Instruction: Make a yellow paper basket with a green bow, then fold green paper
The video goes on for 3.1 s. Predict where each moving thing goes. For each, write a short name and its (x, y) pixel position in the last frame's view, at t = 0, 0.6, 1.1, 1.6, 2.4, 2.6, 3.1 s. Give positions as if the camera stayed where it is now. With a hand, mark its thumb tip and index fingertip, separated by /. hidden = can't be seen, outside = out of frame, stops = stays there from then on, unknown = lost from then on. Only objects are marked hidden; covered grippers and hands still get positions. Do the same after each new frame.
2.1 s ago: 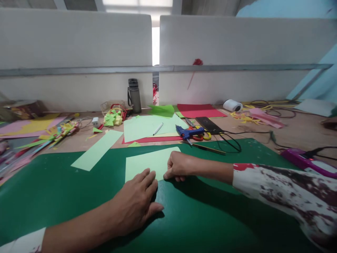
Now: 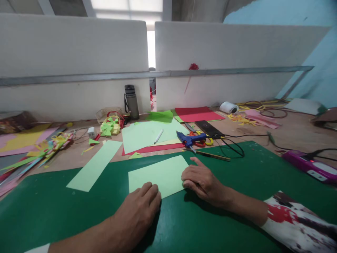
left hand: (156, 204)/(163, 198) (157, 201)/(161, 197) (144, 198)/(154, 190) (147, 193)/(154, 191) (155, 181)/(156, 183) (166, 189)/(166, 190) (167, 200)/(169, 193)
right hand: (184, 181)/(187, 185) (185, 180)/(186, 182) (183, 186)/(186, 188) (185, 186)/(186, 190) (176, 179)/(179, 183) stops

